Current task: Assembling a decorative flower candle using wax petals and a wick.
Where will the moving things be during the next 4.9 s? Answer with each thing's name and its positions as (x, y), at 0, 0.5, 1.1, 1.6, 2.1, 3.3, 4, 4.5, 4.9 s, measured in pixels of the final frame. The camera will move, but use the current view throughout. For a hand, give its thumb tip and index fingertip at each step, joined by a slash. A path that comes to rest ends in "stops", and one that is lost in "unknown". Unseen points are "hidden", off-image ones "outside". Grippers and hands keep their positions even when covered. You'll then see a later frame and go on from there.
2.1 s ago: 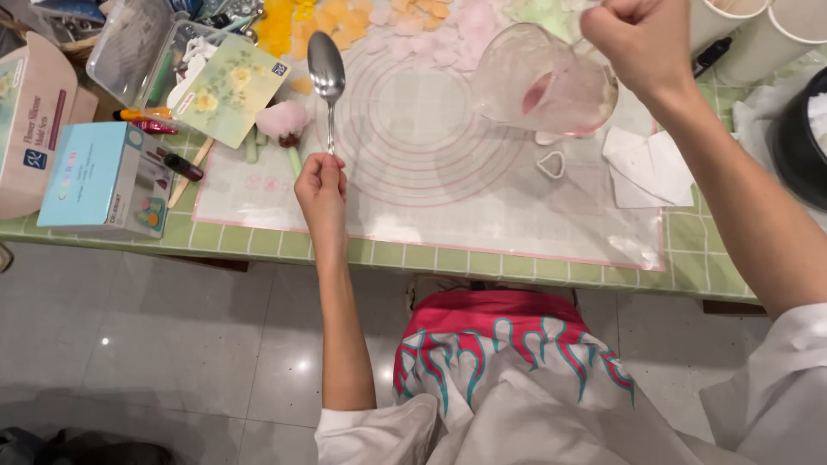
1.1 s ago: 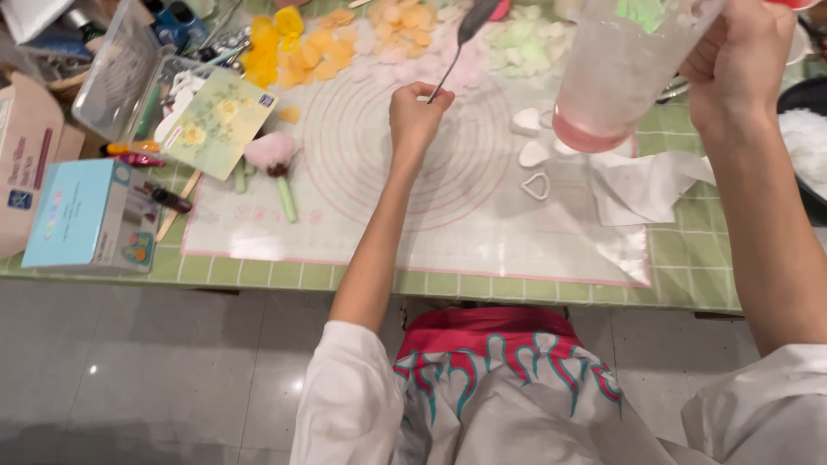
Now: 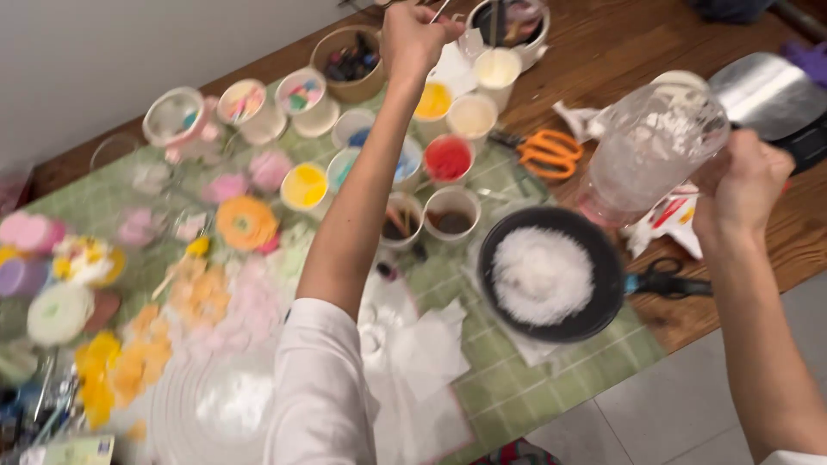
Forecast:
metal spoon: (443, 6) outside outside (436, 80) (279, 243) outside outside outside outside
clear glass pitcher with pink wax: (653, 151) (712, 76) (727, 75) (689, 81) (467, 195) (169, 409) (177, 411) (174, 412) (179, 398)
left hand: (460, 30)/(443, 35) outside (503, 1)/outside outside (272, 297)/(272, 301) outside stops
right hand: (730, 139)/(728, 174) (795, 63)/(783, 77) (815, 60)/(799, 76) (785, 61)/(783, 91) (536, 153)/(550, 192) (146, 364)/(184, 367) (147, 372)/(178, 372) (143, 375)/(171, 376) (148, 362)/(177, 360)

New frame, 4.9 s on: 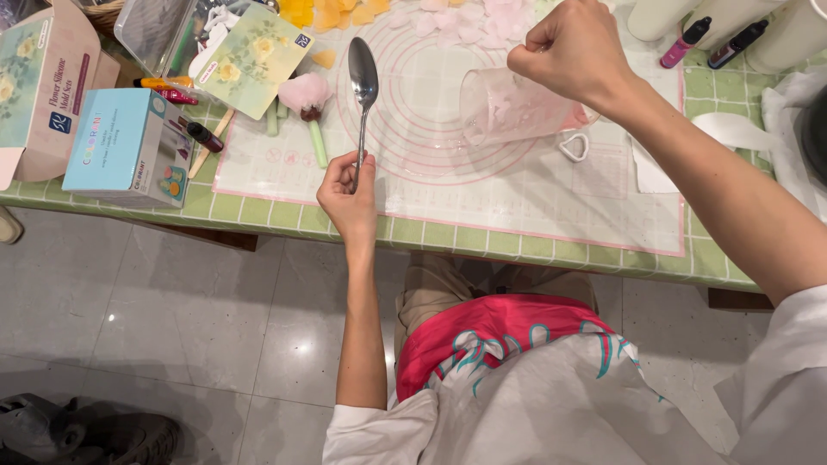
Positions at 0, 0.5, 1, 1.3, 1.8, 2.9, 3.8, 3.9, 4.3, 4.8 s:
clear glass pitcher with pink wax: (521, 105) (509, 93) (489, 91) (496, 84) (517, 89) (485, 74) (496, 84) (500, 88) (517, 91) (539, 68)
right hand: (528, 53)/(558, 67) (511, 44)/(544, 57) (490, 40)/(521, 54) (494, 33)/(522, 51) (519, 35)/(547, 50) (475, 20)/(501, 35) (493, 30)/(526, 45) (500, 31)/(534, 44) (516, 36)/(550, 47) (555, 13)/(585, 39)

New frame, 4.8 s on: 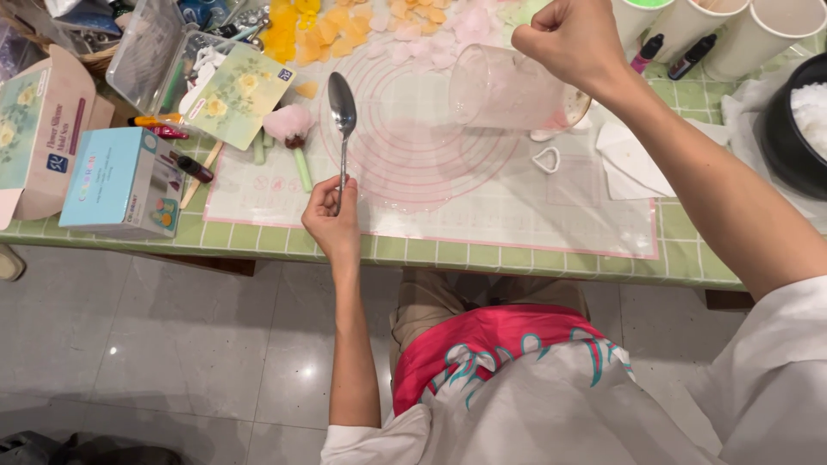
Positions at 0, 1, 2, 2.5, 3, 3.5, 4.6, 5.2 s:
metal spoon: (345, 138) (412, 145) (373, 181) (378, 187) (374, 204) (389, 216) (400, 180) (383, 173)
clear glass pitcher with pink wax: (517, 88) (554, 72) (694, 123) (695, 146) stops
left hand: (351, 181)/(347, 178) (387, 196)/(379, 185) (345, 210)/(346, 194) (348, 214)/(352, 199) (341, 223)/(344, 209) (351, 228)/(356, 215) (366, 193)/(371, 183) (353, 189)/(356, 178)
right hand: (529, 38)/(559, 60) (607, 19)/(631, 52) (773, 133)/(747, 139) (783, 175)/(765, 155) (564, 177)/(554, 177) (530, 189)/(519, 191) stops

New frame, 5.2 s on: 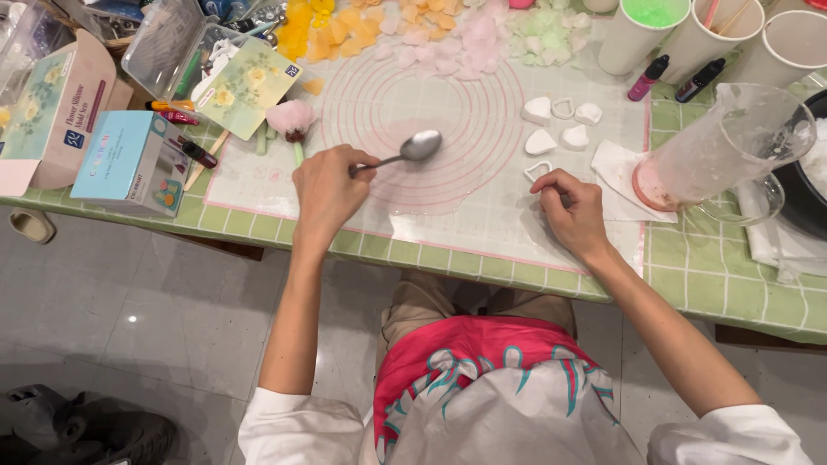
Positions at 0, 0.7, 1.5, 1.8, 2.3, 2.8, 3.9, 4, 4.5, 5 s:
metal spoon: (398, 156) (343, 157) (415, 172) (398, 156) (347, 162) (331, 171) (374, 205) (383, 207) (375, 212) (373, 208)
left hand: (367, 169)/(371, 159) (319, 179)/(321, 168) (382, 186)/(386, 177) (373, 177)/(377, 167) (322, 182)/(322, 173) (306, 194)/(306, 185) (341, 228)/(342, 215) (349, 228)/(351, 214) (339, 233)/(342, 218) (337, 224)/(340, 210)

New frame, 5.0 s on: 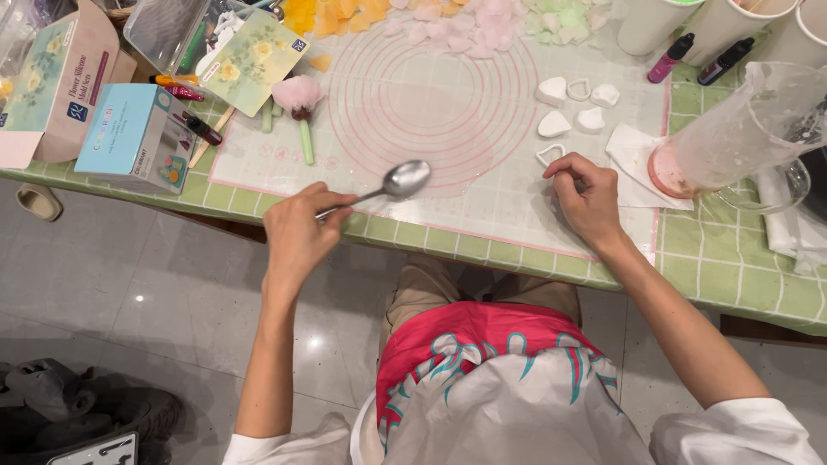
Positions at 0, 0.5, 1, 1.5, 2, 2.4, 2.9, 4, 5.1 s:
metal spoon: (382, 191) (433, 173) (449, 154) (444, 150) (440, 139) (411, 108) (391, 103) (338, 117) (318, 147)
left hand: (346, 207)/(349, 193) (397, 188)/(403, 177) (413, 168)/(420, 156) (406, 158)/(415, 150) (404, 146)/(411, 135) (388, 120)/(391, 111) (369, 122)/(373, 113) (323, 137)/(323, 127) (301, 176)/(297, 164)

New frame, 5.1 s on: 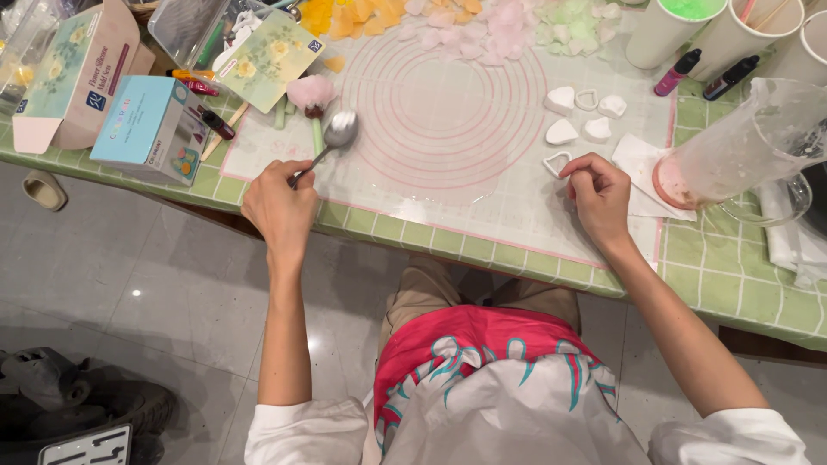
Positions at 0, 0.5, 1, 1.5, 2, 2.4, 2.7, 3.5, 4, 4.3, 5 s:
metal spoon: (327, 149) (329, 166) (334, 178) (350, 192) (395, 206) (448, 199) (464, 188) (475, 171) (477, 177) (465, 127) (479, 164)
left hand: (309, 176)/(306, 164) (311, 192)/(308, 183) (314, 206)/(309, 195) (326, 219)/(325, 207) (366, 229)/(365, 218) (418, 220)/(422, 209) (431, 203)/(437, 193) (442, 182)/(448, 175) (443, 187)/(449, 179) (436, 141)/(443, 135) (448, 173)/(453, 166)

